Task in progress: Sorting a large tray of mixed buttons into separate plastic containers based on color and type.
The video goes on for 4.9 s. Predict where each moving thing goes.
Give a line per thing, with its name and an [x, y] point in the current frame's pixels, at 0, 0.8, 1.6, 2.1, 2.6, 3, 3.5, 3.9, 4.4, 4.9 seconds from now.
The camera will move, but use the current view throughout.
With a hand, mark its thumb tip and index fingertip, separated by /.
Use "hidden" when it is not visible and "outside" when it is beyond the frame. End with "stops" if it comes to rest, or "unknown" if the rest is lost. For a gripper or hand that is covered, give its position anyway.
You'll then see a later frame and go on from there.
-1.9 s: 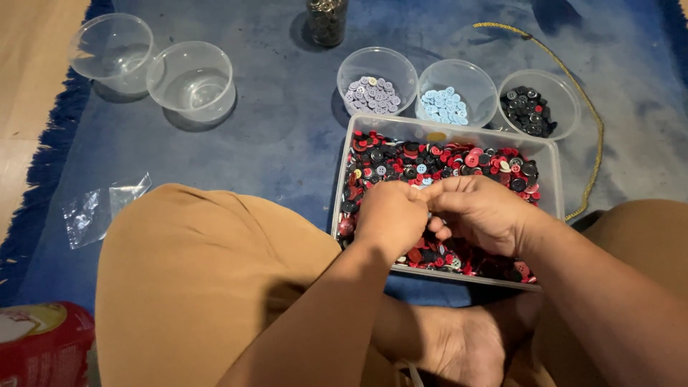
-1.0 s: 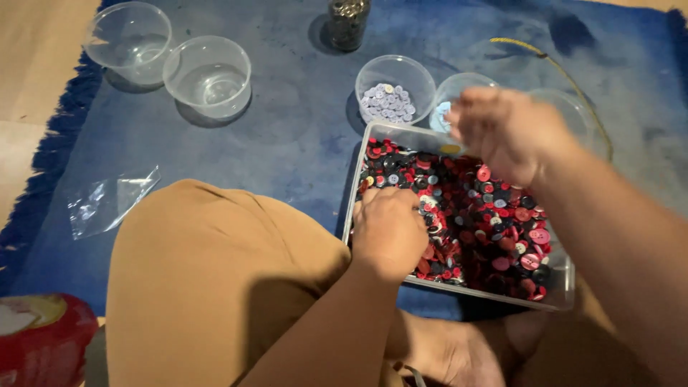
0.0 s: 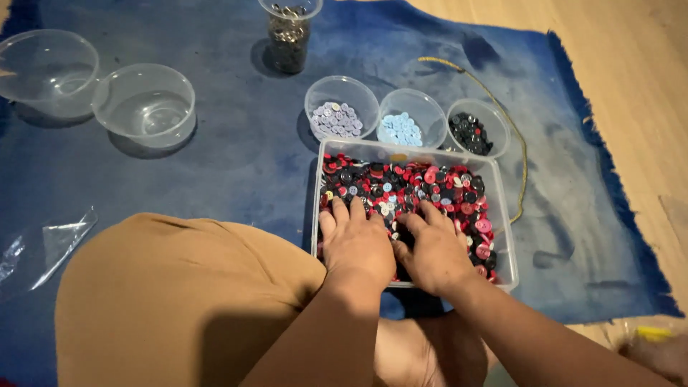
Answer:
small bunch of black buttons: hidden hidden hidden [380, 214] [400, 230] [406, 225] [393, 212] hidden hidden hidden
left hand: [383, 241]/[371, 219] [377, 241]/[374, 230] [378, 239]/[377, 234] [387, 227]/[376, 212] [383, 228]/[384, 225] [385, 228]/[386, 226] [384, 225]/[384, 218] [394, 232]/[391, 215] [382, 226]/[383, 218] [389, 228]/[387, 218]
right hand: [397, 246]/[402, 222] [445, 218]/[445, 187] [450, 205]/[436, 191] [389, 220]/[382, 218] [424, 224]/[404, 209] [414, 227]/[400, 201] [398, 219]/[390, 204] [451, 180]/[443, 165] [456, 147]/[455, 146] [410, 211]/[403, 206]

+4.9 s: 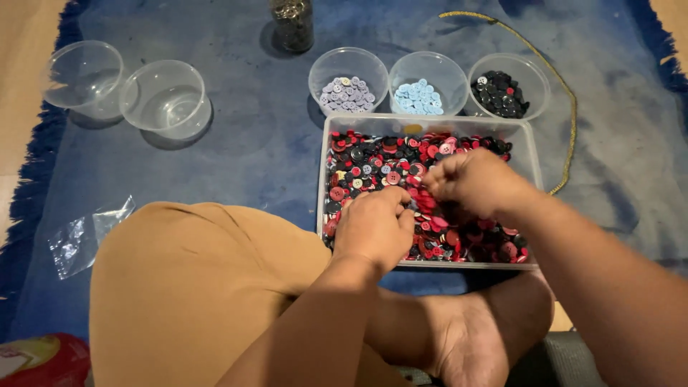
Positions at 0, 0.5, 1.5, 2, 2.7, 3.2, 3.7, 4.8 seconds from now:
black button: hidden hidden hidden hidden [419, 210] [415, 214] [536, 65] hidden
left hand: [406, 215]/[406, 204] [407, 215]/[410, 202] [414, 207]/[414, 213] [420, 223]/[420, 229] [408, 205]/[409, 193] [405, 205]/[413, 200] [421, 217]/[422, 212] [416, 210]/[407, 199]
right hand: [434, 195]/[426, 190] [439, 192]/[434, 161] [508, 113]/[503, 105] [435, 207]/[443, 210] [425, 206]/[420, 203] [418, 207]/[420, 200] [546, 69]/[552, 72] [425, 204]/[416, 196]

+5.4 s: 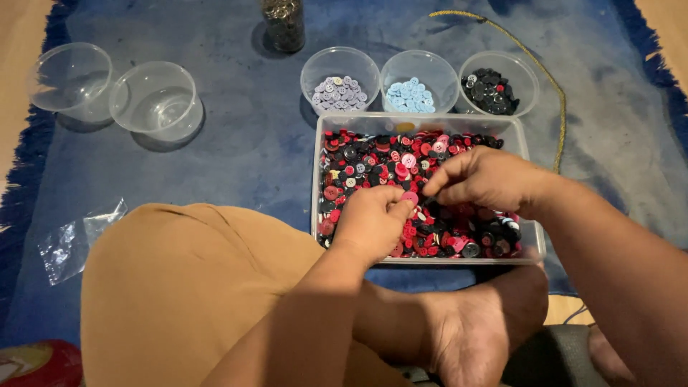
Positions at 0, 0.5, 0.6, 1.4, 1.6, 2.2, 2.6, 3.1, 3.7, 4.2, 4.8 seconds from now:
black button: hidden hidden hidden hidden hidden hidden hidden [408, 198] [423, 164] [454, 150] hidden
left hand: [409, 209]/[411, 209] [407, 209]/[404, 202] [407, 212]/[401, 207] [406, 207]/[398, 219] [403, 204]/[396, 210] [396, 203]/[396, 208] [405, 206]/[404, 205] [412, 213]/[408, 213] [401, 204]/[403, 202] [400, 201]/[399, 204] [406, 209]/[405, 210]
right hand: [447, 205]/[431, 197] [435, 184]/[431, 175] [430, 193]/[427, 185] [468, 171]/[457, 169] [492, 124]/[489, 123] [446, 205]/[445, 196] [454, 189]/[446, 184] [416, 200]/[407, 194] [430, 162]/[426, 151] [469, 149]/[463, 137] [434, 188]/[423, 182]

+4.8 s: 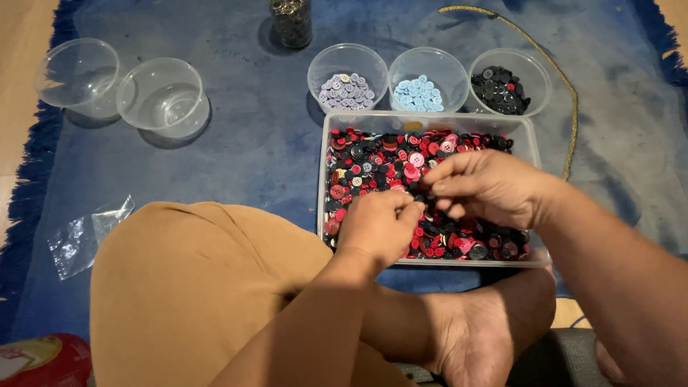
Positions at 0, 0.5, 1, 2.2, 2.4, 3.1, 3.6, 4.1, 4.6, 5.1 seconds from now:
left hand: [413, 209]/[412, 211] [432, 213]/[415, 225] [422, 205]/[407, 210] [412, 216]/[404, 199] [412, 216]/[405, 197] [408, 208]/[404, 199] [410, 209]/[403, 199] [411, 206]/[402, 200] [408, 206]/[409, 209] [399, 205]/[405, 199]
right hand: [441, 188]/[431, 181] [450, 179]/[448, 180] [533, 60]/[539, 57] [423, 208]/[417, 201] [415, 203]/[411, 196] [420, 199]/[410, 190] [420, 194]/[407, 185] [421, 195]/[405, 182] [421, 196]/[406, 186] [427, 190]/[417, 182]

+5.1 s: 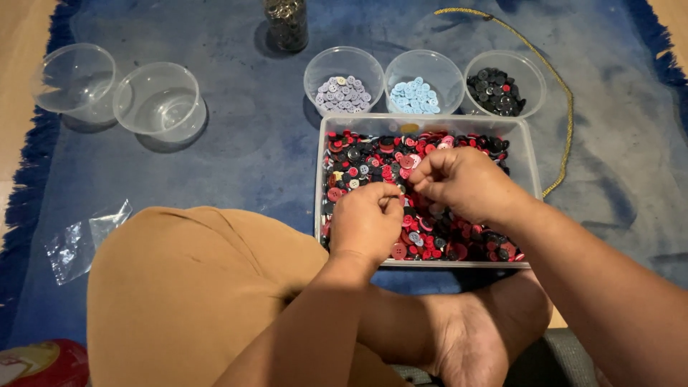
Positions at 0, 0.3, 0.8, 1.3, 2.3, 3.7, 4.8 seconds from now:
left hand: [395, 206]/[401, 200] [396, 200]/[403, 195] [389, 187]/[394, 179] [394, 192]/[396, 186] [397, 198]/[399, 192] [408, 212]/[414, 207] [401, 202]/[401, 200]
right hand: [423, 190]/[413, 183] [444, 156]/[443, 142] [439, 168]/[429, 149] [417, 173]/[415, 152] [424, 186]/[427, 169] [474, 157]/[464, 157] [415, 198]/[408, 193]

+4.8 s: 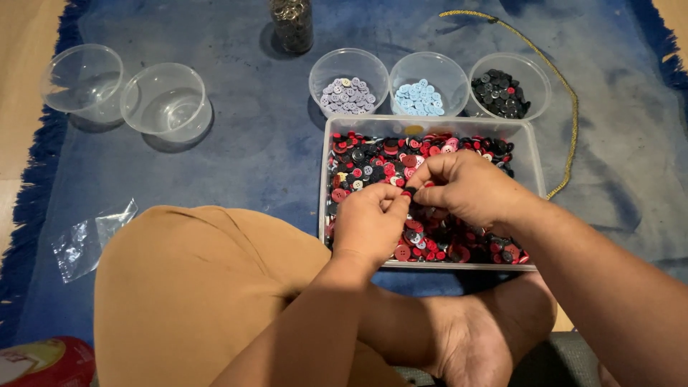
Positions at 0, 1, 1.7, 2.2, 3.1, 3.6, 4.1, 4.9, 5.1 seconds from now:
small bunch of black buttons: [410, 192] [451, 182] [432, 190] [413, 203] hidden hidden [450, 176] hidden hidden
right hand: [418, 201]/[412, 196] [450, 173]/[448, 161] [444, 182]/[440, 170] [416, 198]/[410, 187] [413, 198]/[401, 193] [412, 201]/[398, 197] [462, 177]/[457, 171] [478, 223]/[473, 218] [483, 209]/[480, 216]

